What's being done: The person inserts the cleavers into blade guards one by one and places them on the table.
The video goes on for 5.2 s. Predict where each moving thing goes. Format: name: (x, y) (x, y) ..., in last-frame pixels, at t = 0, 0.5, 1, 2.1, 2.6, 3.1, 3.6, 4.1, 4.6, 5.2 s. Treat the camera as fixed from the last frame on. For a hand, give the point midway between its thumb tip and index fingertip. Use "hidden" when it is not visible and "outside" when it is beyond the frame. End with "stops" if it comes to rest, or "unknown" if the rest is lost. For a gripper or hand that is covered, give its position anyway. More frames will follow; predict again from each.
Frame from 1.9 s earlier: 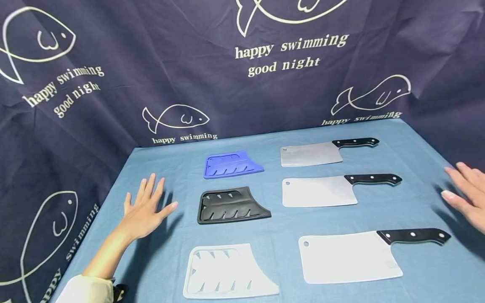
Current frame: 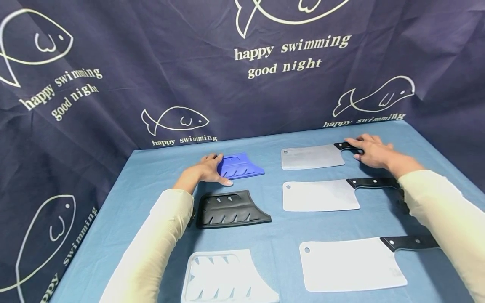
blue blade guard: (230, 167) (232, 167) (231, 167) (226, 162) (227, 159) (231, 157) (234, 157) (234, 157) (237, 157) (238, 160)
small black-handled cleaver: (328, 154) (327, 155) (328, 155) (352, 144) (355, 147) (349, 145) (341, 145) (343, 144) (342, 144) (324, 148)
left hand: (231, 168) (236, 168) (235, 168) (227, 164) (227, 160) (232, 159) (234, 158) (234, 158) (237, 159) (241, 163)
right hand: (355, 146) (351, 146) (354, 147) (393, 131) (397, 137) (386, 134) (379, 134) (382, 131) (382, 128) (354, 131)

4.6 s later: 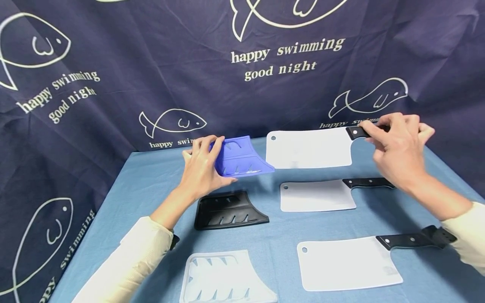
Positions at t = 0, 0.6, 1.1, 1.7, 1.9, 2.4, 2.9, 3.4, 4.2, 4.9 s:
blue blade guard: (234, 158) (235, 161) (260, 161) (262, 160) (263, 160) (262, 156) (262, 162) (260, 167) stops
small black-handled cleaver: (337, 145) (319, 148) (284, 153) (289, 153) (289, 153) (283, 149) (280, 156) (279, 161) stops
left hand: (234, 160) (238, 164) (259, 162) unknown
right hand: (375, 128) (348, 132) (312, 139) (315, 141) (315, 140) (312, 139) (303, 148) (300, 154) (299, 151) (326, 162)

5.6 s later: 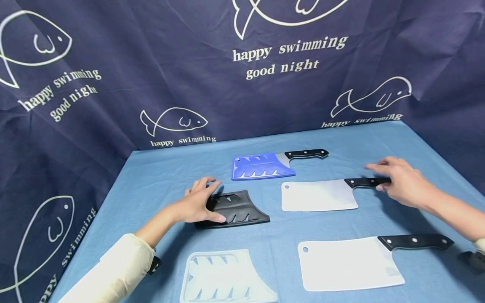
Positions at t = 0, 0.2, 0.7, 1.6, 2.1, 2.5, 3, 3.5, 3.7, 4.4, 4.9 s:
black blade guard: (228, 210) (228, 210) (228, 209) (229, 210) (228, 210) (229, 209) (229, 190) (227, 177) (228, 178) stops
medium black-handled cleaver: (337, 192) (337, 192) (337, 192) (336, 192) (336, 193) (338, 190) (344, 170) (357, 161) (361, 161) (353, 164) (349, 165)
left hand: (228, 199) (226, 205) (228, 210) (232, 211) (232, 212) (231, 211) (229, 192) (224, 181) (224, 182) (227, 181) (228, 180)
right hand: (377, 176) (378, 177) (373, 179) (371, 183) (372, 183) (378, 180) (391, 162) (403, 153) (407, 154) (401, 156) (396, 157)

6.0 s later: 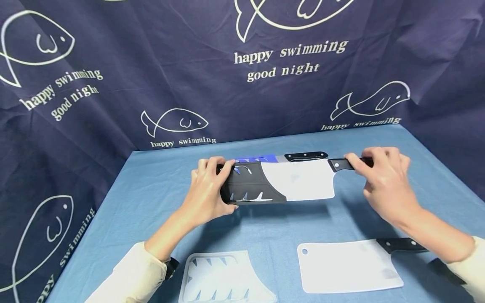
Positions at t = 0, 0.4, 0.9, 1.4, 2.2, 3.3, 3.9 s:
black blade guard: (244, 183) (243, 184) (245, 185) (264, 186) (266, 185) (267, 209) (266, 210)
medium black-handled cleaver: (321, 176) (317, 175) (317, 173) (291, 176) (293, 174) (289, 200) (289, 201)
left hand: (240, 184) (239, 186) (244, 188) (259, 188) (261, 187) (265, 215) (266, 213)
right hand: (367, 168) (361, 162) (357, 162) (329, 167) (330, 167) (315, 193) (314, 193)

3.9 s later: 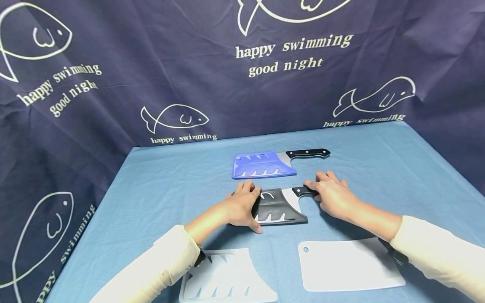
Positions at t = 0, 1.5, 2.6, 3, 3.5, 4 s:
white blade guard: (222, 277) (222, 277) (222, 277) (224, 279) (224, 278) (229, 238)
large black-handled cleaver: (373, 258) (373, 258) (373, 258) (374, 258) (372, 257) (369, 230)
left hand: (267, 211) (234, 241) (234, 273) (233, 280) (232, 279) (231, 238)
right hand: (316, 191) (377, 220) (392, 241) (402, 243) (403, 242) (411, 219)

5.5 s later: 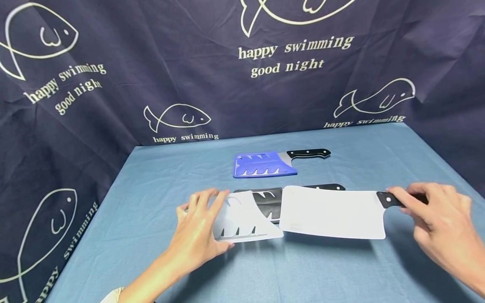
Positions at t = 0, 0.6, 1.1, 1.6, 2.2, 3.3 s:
white blade guard: (236, 218) (244, 221) (268, 225) (275, 224) (276, 222) (276, 255)
large black-handled cleaver: (363, 212) (353, 217) (314, 220) (303, 215) (305, 215) (303, 248)
left hand: (235, 219) (240, 221) (264, 224) (270, 223) (271, 222) (274, 255)
right hand: (402, 202) (400, 208) (352, 211) (338, 208) (339, 207) (324, 238)

